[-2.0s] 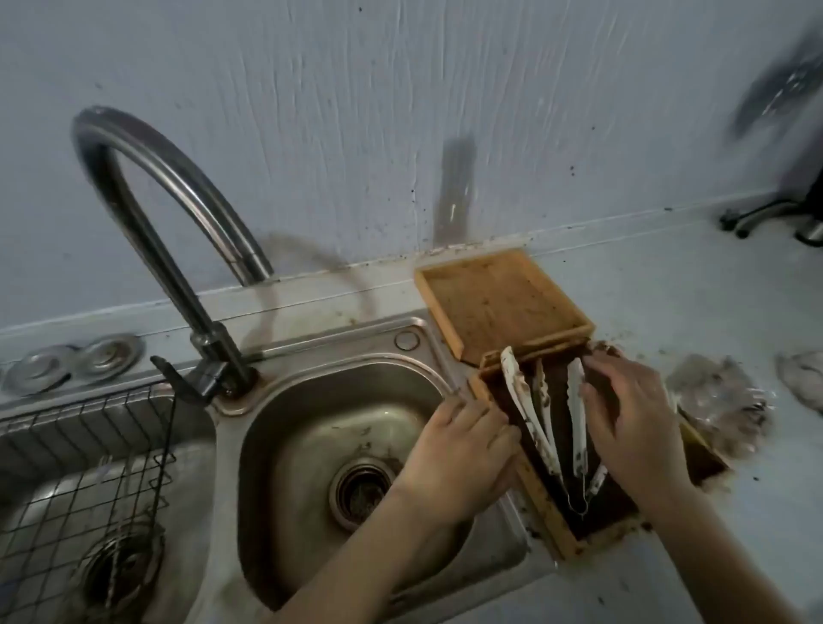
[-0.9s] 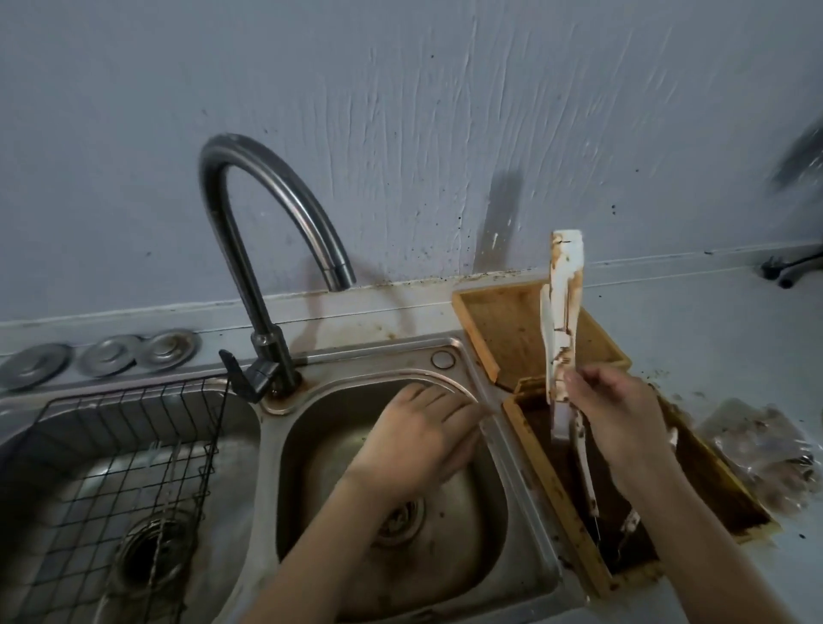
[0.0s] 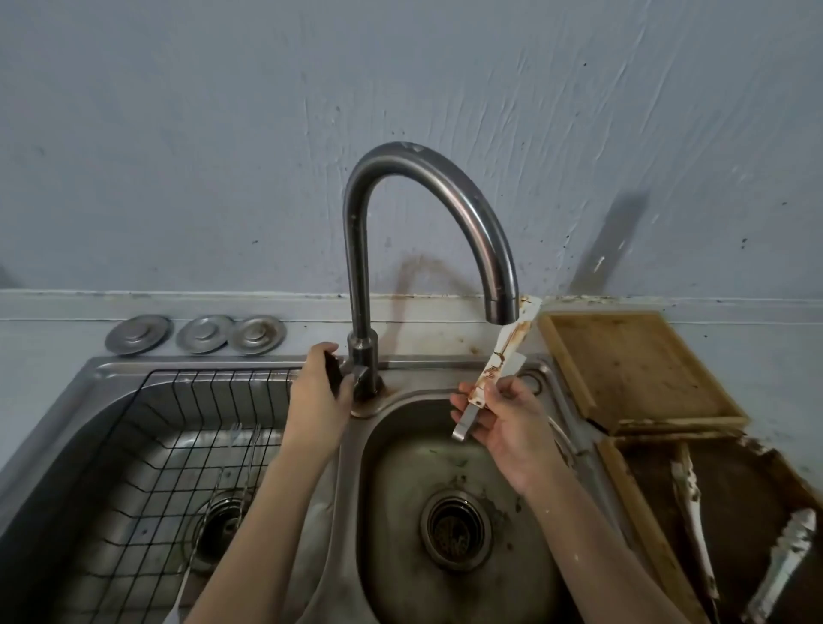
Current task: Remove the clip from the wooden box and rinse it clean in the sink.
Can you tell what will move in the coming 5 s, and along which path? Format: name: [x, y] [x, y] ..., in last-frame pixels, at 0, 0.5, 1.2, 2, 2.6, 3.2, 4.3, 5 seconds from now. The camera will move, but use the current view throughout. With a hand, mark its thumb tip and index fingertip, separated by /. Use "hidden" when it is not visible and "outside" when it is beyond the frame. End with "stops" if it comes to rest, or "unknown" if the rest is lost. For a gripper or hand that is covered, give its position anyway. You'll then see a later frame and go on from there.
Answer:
white plastic tongs: [498, 364] [489, 373] [494, 374] [496, 371] [495, 368] [497, 372] [504, 387] [499, 396]
left hand: [349, 375]/[335, 349] [343, 382]/[337, 367] [337, 388]/[333, 375] [354, 407]/[305, 379] [340, 374]/[332, 368] [334, 384]/[331, 372] [458, 438]/[476, 466] [454, 452]/[470, 485]
right hand: [482, 383]/[476, 384] [478, 383]/[473, 383] [480, 387]/[474, 388] [479, 386]/[473, 385] [472, 383]/[467, 386] [478, 388]/[472, 391] [474, 417]/[468, 407] [461, 433]/[453, 425]

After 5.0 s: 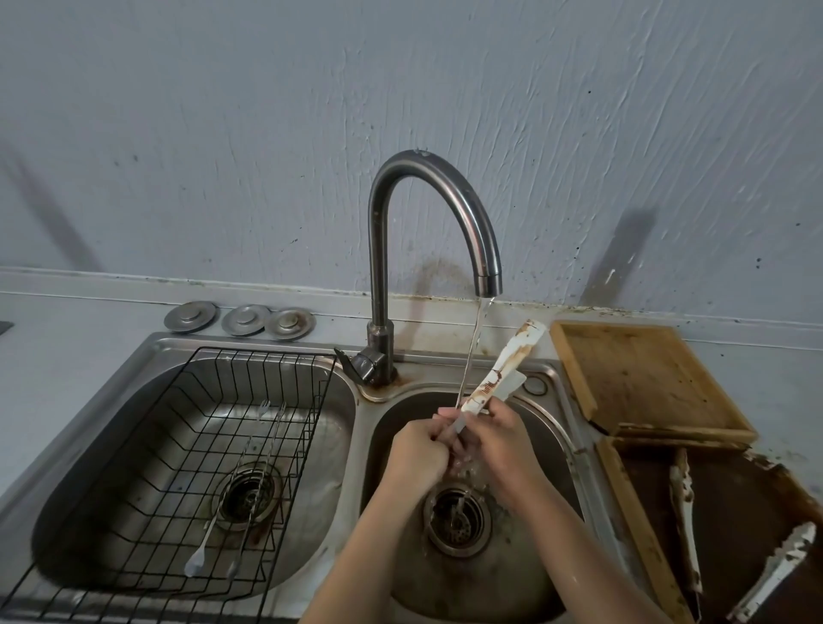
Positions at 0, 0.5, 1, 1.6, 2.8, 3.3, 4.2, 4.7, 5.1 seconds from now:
white plastic tongs: [495, 378] [491, 368] [444, 380] [441, 404] [484, 420] [503, 427] [497, 435] [515, 422] [536, 418]
left hand: [452, 427]/[462, 453] [467, 444]/[474, 462] [465, 417]/[467, 416] [445, 406]/[468, 423] [445, 415]/[459, 434] [456, 425]/[460, 433] [480, 411]/[460, 433] [448, 410]/[464, 409] [460, 415]/[479, 418]
right hand: [459, 410]/[453, 404] [474, 394]/[457, 392] [459, 422]/[452, 416] [469, 406]/[482, 437] [516, 424]/[542, 458] [541, 432]/[564, 468] [528, 440]/[549, 468] [537, 428]/[565, 393] [568, 439]/[580, 440]

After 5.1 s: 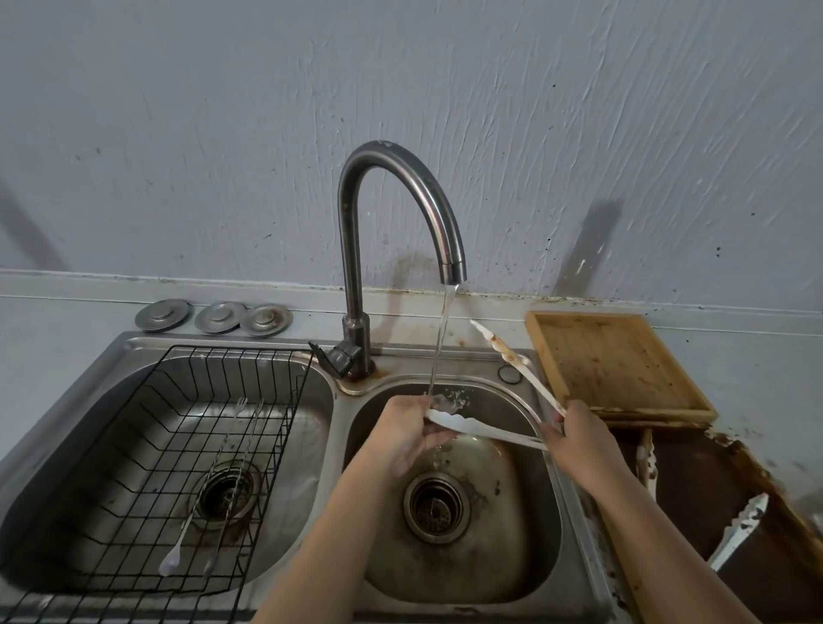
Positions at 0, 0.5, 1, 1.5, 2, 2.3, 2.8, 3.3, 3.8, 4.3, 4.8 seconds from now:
white plastic tongs: [508, 405] [492, 408] [457, 396] [432, 375] [448, 399] [472, 418] [483, 413] [475, 425] [472, 433] [519, 381] [452, 355]
left hand: [434, 404]/[453, 407] [434, 386]/[433, 373] [463, 417]/[437, 391] [434, 395]/[428, 372] [420, 389]/[433, 402] [426, 404]/[424, 375] [426, 409]/[440, 387] [426, 421]/[435, 399] [431, 390]/[424, 371] [413, 372]/[415, 351] [436, 397]/[459, 385]
right hand: [540, 425]/[551, 424] [485, 427]/[498, 442] [465, 414]/[476, 417] [438, 411]/[438, 410] [459, 439]/[464, 435] [497, 465]/[495, 457] [527, 443]/[522, 443] [518, 445]/[516, 450] [518, 442]/[518, 447] [515, 438]/[518, 434] [449, 398]/[442, 379]

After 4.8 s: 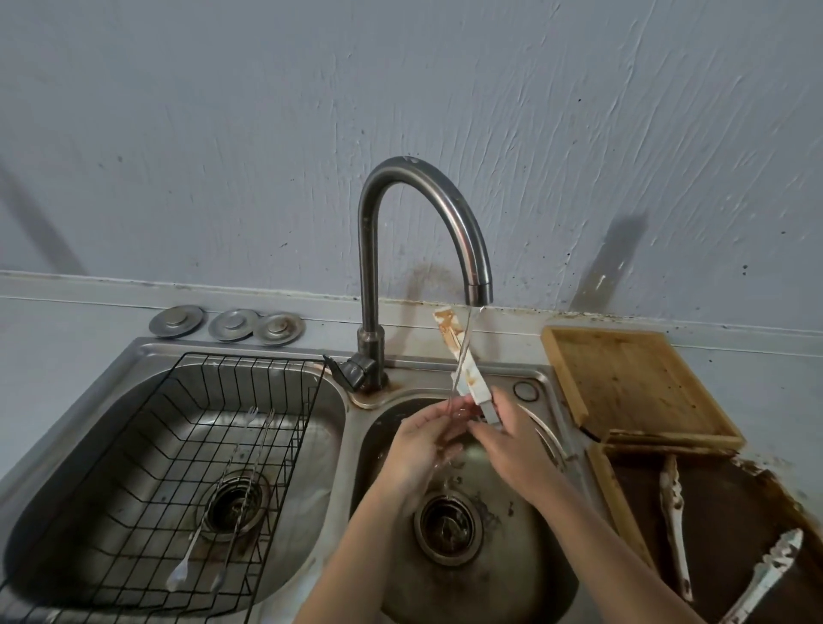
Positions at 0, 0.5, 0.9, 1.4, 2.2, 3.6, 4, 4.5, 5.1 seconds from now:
white plastic tongs: [471, 373] [436, 400] [448, 417] [440, 419] [417, 389] [476, 458] [475, 435] [480, 409] [509, 418]
left hand: [452, 416]/[477, 405] [446, 406]/[464, 417] [452, 412]/[468, 414] [465, 429]/[479, 432] [426, 409]/[449, 412] [435, 439]/[449, 457] [436, 422]/[448, 440] [424, 396]/[435, 403] [426, 405]/[447, 403]
right hand: [467, 418]/[460, 398] [447, 435]/[452, 437] [459, 448]/[472, 462] [479, 424]/[478, 457] [441, 414]/[445, 446] [513, 456]/[549, 487] [505, 443]/[527, 461] [508, 447]/[496, 425] [539, 428]/[543, 437]

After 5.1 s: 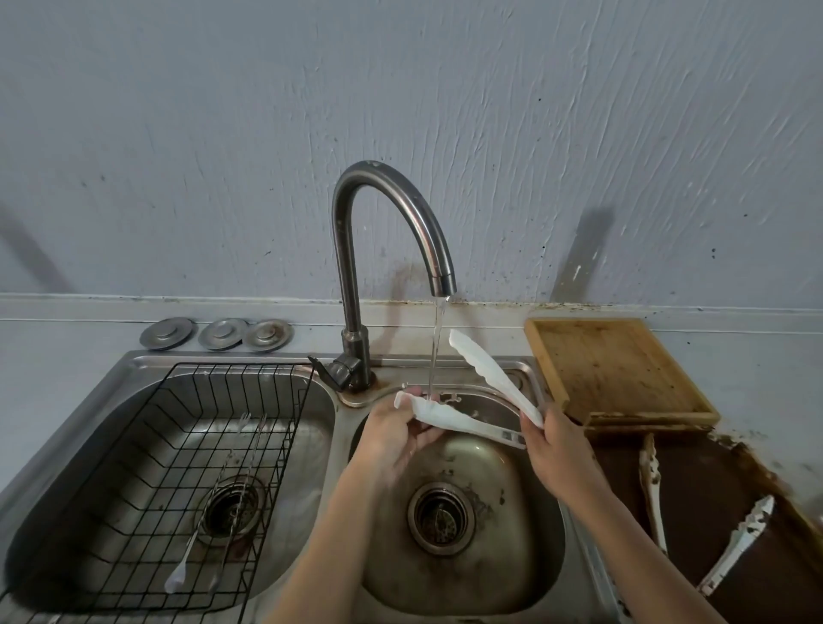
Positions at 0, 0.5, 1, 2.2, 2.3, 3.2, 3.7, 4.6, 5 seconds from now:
white plastic tongs: [489, 405] [478, 415] [453, 425] [456, 444] [455, 441] [426, 411] [412, 408] [422, 399] [453, 471]
metal faucet lever handle: [324, 373] [324, 373] [324, 373] [324, 373] [324, 373] [324, 373] [324, 373] [326, 362] [328, 347]
left hand: [409, 398]/[429, 395] [436, 403]/[429, 386] [426, 399]/[425, 381] [415, 377]/[426, 388] [399, 387]/[414, 398] [407, 454]/[428, 464] [370, 402]/[377, 420] [333, 367]/[321, 363] [340, 372]/[324, 352]
right hand: [518, 414]/[523, 422] [498, 433]/[499, 438] [473, 425]/[447, 443] [467, 432]/[458, 481] [464, 432]/[454, 457] [418, 364]/[437, 367] [444, 434]/[431, 386] [436, 420]/[432, 403] [466, 474]/[469, 467]

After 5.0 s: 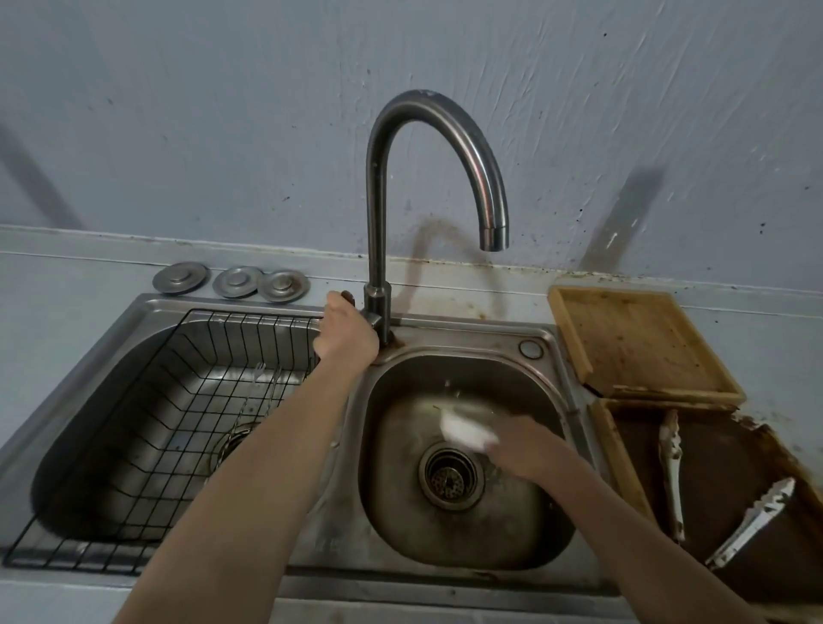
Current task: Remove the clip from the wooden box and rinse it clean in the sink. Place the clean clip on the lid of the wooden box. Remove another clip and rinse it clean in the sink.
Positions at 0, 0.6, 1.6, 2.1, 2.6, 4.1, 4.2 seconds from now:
white plastic tongs: [472, 434] [473, 458] [652, 346] [628, 324] [620, 336] stops
white plastic tongs: [711, 504] [711, 504] [711, 504] [711, 504] [711, 504] [546, 341] [534, 334]
metal faucet lever handle: [350, 302] [348, 303] [349, 319] stops
left hand: [361, 329]/[344, 307] [364, 330]/[347, 307] [579, 363]/[590, 359] [579, 366]/[598, 353] [632, 432]/[588, 370] [378, 316]/[357, 278] [363, 312]/[324, 277]
right hand: [485, 438]/[487, 431] [496, 470]/[500, 469] [649, 363]/[671, 341] [618, 337]/[640, 325] [679, 412]/[691, 402] [536, 341]/[523, 338] [524, 336]/[513, 339]

